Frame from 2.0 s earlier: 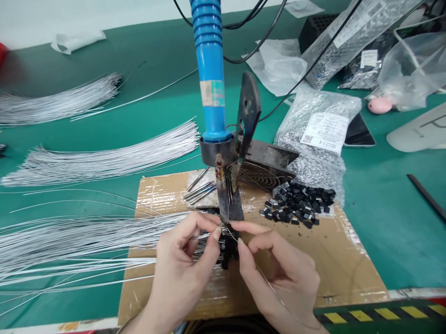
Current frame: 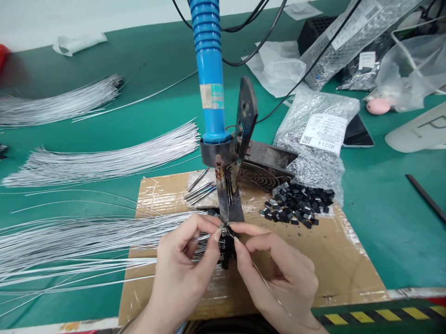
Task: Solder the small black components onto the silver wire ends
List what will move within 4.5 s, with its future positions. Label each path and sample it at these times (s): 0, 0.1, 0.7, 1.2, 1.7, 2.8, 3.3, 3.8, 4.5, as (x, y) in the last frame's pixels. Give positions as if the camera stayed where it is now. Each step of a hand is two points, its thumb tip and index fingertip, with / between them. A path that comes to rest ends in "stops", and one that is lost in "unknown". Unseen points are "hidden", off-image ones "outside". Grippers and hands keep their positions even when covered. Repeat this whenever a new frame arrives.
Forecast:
thin solder wire: (264, 281) (264, 281) (285, 263) (300, 258) (301, 255) (323, 260) (258, 292) (260, 285) (255, 281)
pair of silver wires with black component: (143, 258) (143, 258) (130, 245) hidden hidden hidden hidden hidden hidden
pair of silver wires: hidden hidden hidden hidden (119, 161) (96, 178) (114, 246) (113, 248) (141, 263)
small black component: hidden hidden hidden hidden hidden (290, 228) (224, 271) (224, 269) (227, 262)
left hand: (218, 231)/(221, 241) (218, 231)/(221, 241) (198, 241)/(208, 240) (161, 166)/(165, 164) (147, 160)/(148, 158) (127, 170)/(127, 177) (141, 274)/(138, 290) (143, 255)/(142, 272) (222, 269)/(225, 272)
right hand: (242, 248)/(243, 259) (241, 249)/(244, 260) (265, 223)/(268, 235) (279, 228)/(282, 238) (282, 226)/(285, 239) (305, 222)/(297, 222) (226, 285)/(230, 296) (230, 266)/(235, 285) (232, 267)/(231, 282)

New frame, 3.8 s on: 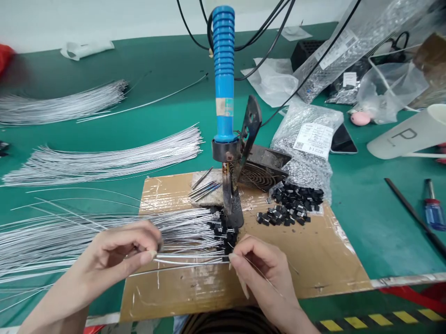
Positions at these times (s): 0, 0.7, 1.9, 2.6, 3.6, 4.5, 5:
thin solder wire: (259, 272) (254, 269) (266, 261) (271, 258) (267, 257) (272, 260) (268, 259)
pair of silver wires: (122, 239) (148, 254) (154, 251) stops
small black component: (226, 259) (229, 254) (225, 244) (227, 249) (227, 244) (227, 242) (226, 238)
left hand: (149, 247)/(148, 263) (223, 261)/(226, 264) (223, 241)/(221, 258) (223, 246)/(222, 264) (225, 242)/(224, 257) (224, 239)/(224, 257) (219, 239)/(222, 250)
right hand: (232, 255)/(236, 274) (233, 257)/(232, 270) (228, 244)/(224, 249) (232, 248)/(228, 255) (233, 242)/(230, 254) (242, 238)/(226, 238) (232, 242)/(226, 242)

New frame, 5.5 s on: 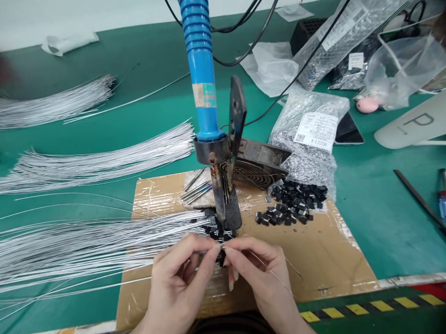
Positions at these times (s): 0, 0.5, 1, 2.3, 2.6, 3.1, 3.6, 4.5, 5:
thin solder wire: (267, 267) (266, 266) (267, 256) (266, 266) (292, 260) (294, 254) (277, 262) (270, 266) (265, 268)
pair of silver wires: (143, 263) (143, 263) (143, 264) (145, 263) (145, 261) (146, 260) (147, 259) (148, 258) (147, 253)
small black component: (222, 246) (223, 245) (225, 250) (224, 243) (223, 240) (222, 242) (225, 243) (225, 240) (221, 231)
left hand: (214, 249)/(220, 257) (215, 250)/(222, 256) (217, 253)/(223, 262) (216, 248)/(220, 252) (214, 244)/(216, 244) (214, 246)/(216, 250) (220, 247)/(220, 255) (223, 242)/(223, 253) (218, 232)/(219, 241)
right hand: (227, 252)/(222, 254) (228, 250)/(222, 252) (229, 250)/(226, 259) (232, 246)/(224, 251) (262, 231)/(256, 222) (262, 229)/(262, 228) (236, 240)/(233, 244) (257, 240)/(239, 219) (248, 244)/(253, 259)

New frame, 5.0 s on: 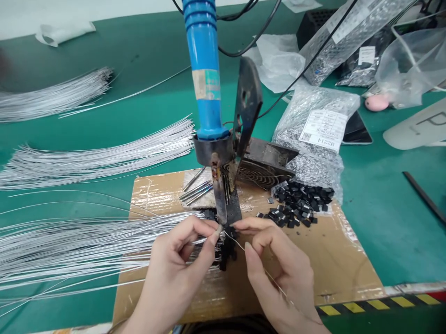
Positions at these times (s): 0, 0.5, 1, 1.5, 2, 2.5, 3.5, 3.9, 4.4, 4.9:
thin solder wire: (268, 275) (273, 273) (275, 277) (275, 277) (270, 275) (268, 276) (265, 274) (263, 274) (262, 275) (259, 277)
right hand: (250, 248)/(255, 265) (245, 243)/(255, 264) (245, 243)/(254, 264) (245, 243)/(253, 264) (244, 244)/(251, 264) (242, 247)/(250, 265) (241, 247)/(248, 263) (241, 248)/(249, 265) (241, 249)/(247, 265) (240, 249)/(244, 263)

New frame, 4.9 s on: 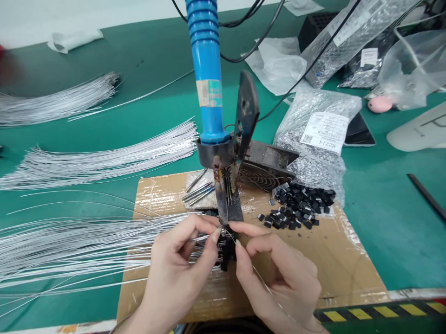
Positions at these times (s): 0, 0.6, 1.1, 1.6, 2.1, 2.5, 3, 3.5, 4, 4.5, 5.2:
thin solder wire: (259, 276) (258, 277) (258, 277) (258, 278) (291, 263) (300, 261) (302, 261) (316, 267) (259, 284) (254, 283) (264, 276)
pair of silver wires: (143, 257) (142, 258) (141, 258) (140, 259) (125, 247) hidden hidden hidden hidden hidden hidden
small black component: (223, 232) (223, 233) (223, 233) (223, 234) (213, 236) hidden hidden hidden hidden hidden hidden
pair of silver wires: hidden hidden hidden hidden hidden hidden (121, 166) (102, 186) (115, 243) (138, 263) (142, 267)
small black component: hidden hidden hidden hidden hidden hidden hidden (282, 234) (224, 269) (226, 264) (220, 259)
left hand: (216, 234)/(219, 242) (219, 233)/(220, 242) (220, 233)/(222, 243) (218, 234)/(221, 243) (191, 238)/(201, 240) (164, 170)/(166, 162) (148, 162)/(151, 163) (134, 183)/(132, 189) (172, 256)/(165, 274) (216, 270)/(218, 273) (218, 257)/(218, 275)
right hand: (241, 249)/(245, 263) (240, 250)/(244, 261) (241, 250)/(242, 261) (240, 250)/(242, 262) (275, 232)/(277, 245) (279, 229)/(283, 244) (280, 229)/(283, 244) (293, 227)/(291, 230) (229, 274)/(235, 289) (232, 267)/(235, 286) (237, 257)/(220, 259)

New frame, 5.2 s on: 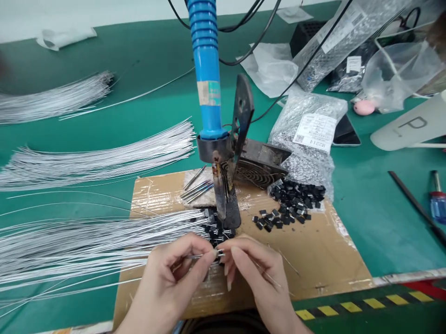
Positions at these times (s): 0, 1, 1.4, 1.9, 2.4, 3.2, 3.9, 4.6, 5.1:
thin solder wire: (261, 267) (263, 264) (268, 262) (264, 263) (262, 264) (264, 262) (266, 263) (266, 263) (265, 254)
small black component: (218, 253) (222, 254) (223, 258) (222, 250) (222, 248) (221, 243) (223, 243) (222, 244) (224, 249)
right hand: (234, 250)/(218, 254) (228, 255)/(222, 259) (228, 255)/(223, 264) (230, 248)/(224, 258) (229, 249)/(222, 251) (227, 246)/(219, 245) (232, 244)/(223, 251) (226, 248)/(223, 254) (228, 249)/(226, 260)

